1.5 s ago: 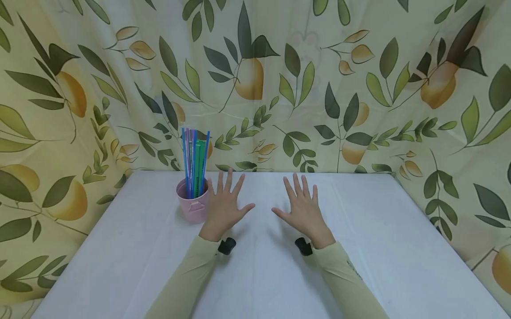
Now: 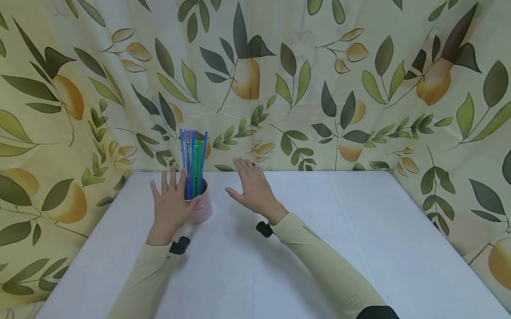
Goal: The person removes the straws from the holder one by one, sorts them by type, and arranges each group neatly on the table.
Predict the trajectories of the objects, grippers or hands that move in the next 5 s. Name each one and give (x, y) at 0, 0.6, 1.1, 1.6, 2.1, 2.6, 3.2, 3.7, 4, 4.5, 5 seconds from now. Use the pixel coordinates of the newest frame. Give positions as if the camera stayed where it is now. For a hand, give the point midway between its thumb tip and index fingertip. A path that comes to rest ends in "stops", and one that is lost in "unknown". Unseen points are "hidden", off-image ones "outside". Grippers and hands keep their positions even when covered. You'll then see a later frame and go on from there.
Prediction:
thin blue straw: (203, 164) (203, 164) (203, 164) (203, 164) (203, 164) (202, 164) (201, 164) (201, 164) (200, 163) (199, 163) (210, 147)
left hand: (202, 183) (195, 186) (194, 189) (191, 188) (194, 188) (195, 189) (196, 190) (194, 190) stops
right hand: (239, 173) (223, 167) (218, 168) (215, 169) (213, 168) (211, 167) (211, 168) (210, 168) (210, 167) (209, 167) (219, 148)

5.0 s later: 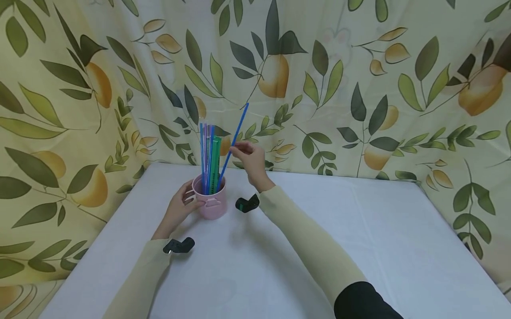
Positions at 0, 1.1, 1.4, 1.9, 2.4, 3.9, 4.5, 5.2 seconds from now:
thin blue straw: (233, 144) (278, 158) (301, 176) (338, 193) (340, 210) (339, 214) stops
right hand: (241, 146) (284, 162) (307, 174) (344, 186) (347, 202) (345, 204) (351, 192) (341, 176)

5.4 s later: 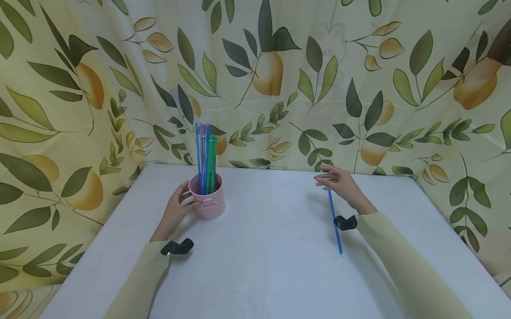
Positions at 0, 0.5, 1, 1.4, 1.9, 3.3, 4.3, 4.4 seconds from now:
wide green straw: hidden (214, 164) (214, 164) (214, 164) (214, 164) (213, 163) (220, 140) (225, 132)
right hand: (326, 174) (289, 168) (257, 160) (240, 156) (225, 159) (222, 161) (229, 130) (233, 124)

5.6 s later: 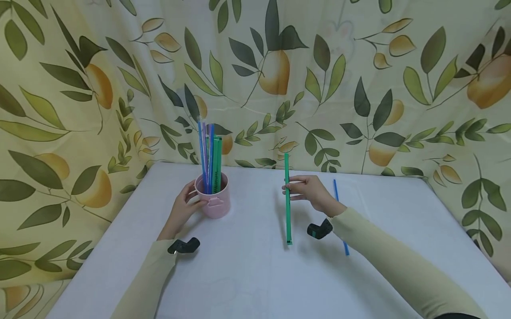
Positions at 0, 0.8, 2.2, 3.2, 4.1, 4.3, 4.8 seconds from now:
wide green straw: (287, 198) (278, 211) (276, 231) stops
right hand: (294, 183) (286, 196) (286, 181) (249, 160) (231, 155) (230, 156) (225, 161)

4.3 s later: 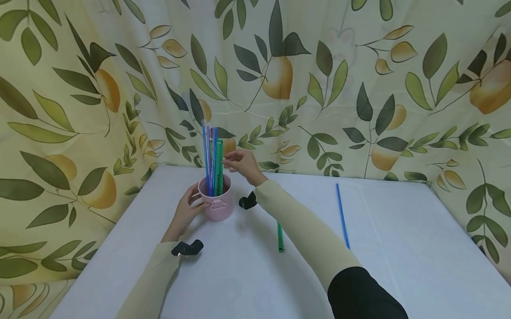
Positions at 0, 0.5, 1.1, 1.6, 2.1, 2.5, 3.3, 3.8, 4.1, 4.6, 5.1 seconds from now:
wide green straw: (221, 167) (219, 168) (221, 164) (225, 149) (231, 134) (243, 154) (280, 194) (293, 210) (293, 213) stops
right hand: (233, 159) (228, 164) (229, 159) (233, 138) (240, 122) (253, 140) (287, 177) (301, 192) (301, 196) stops

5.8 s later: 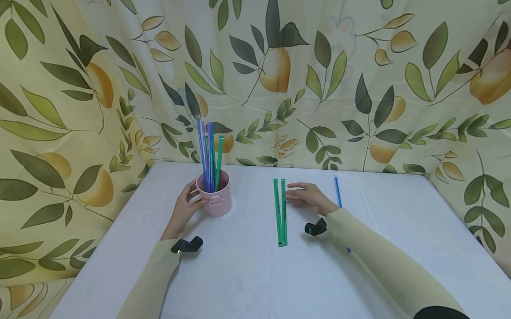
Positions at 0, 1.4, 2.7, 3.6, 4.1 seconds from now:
right hand: (296, 189) (253, 164) (220, 156) (212, 160) (212, 157)

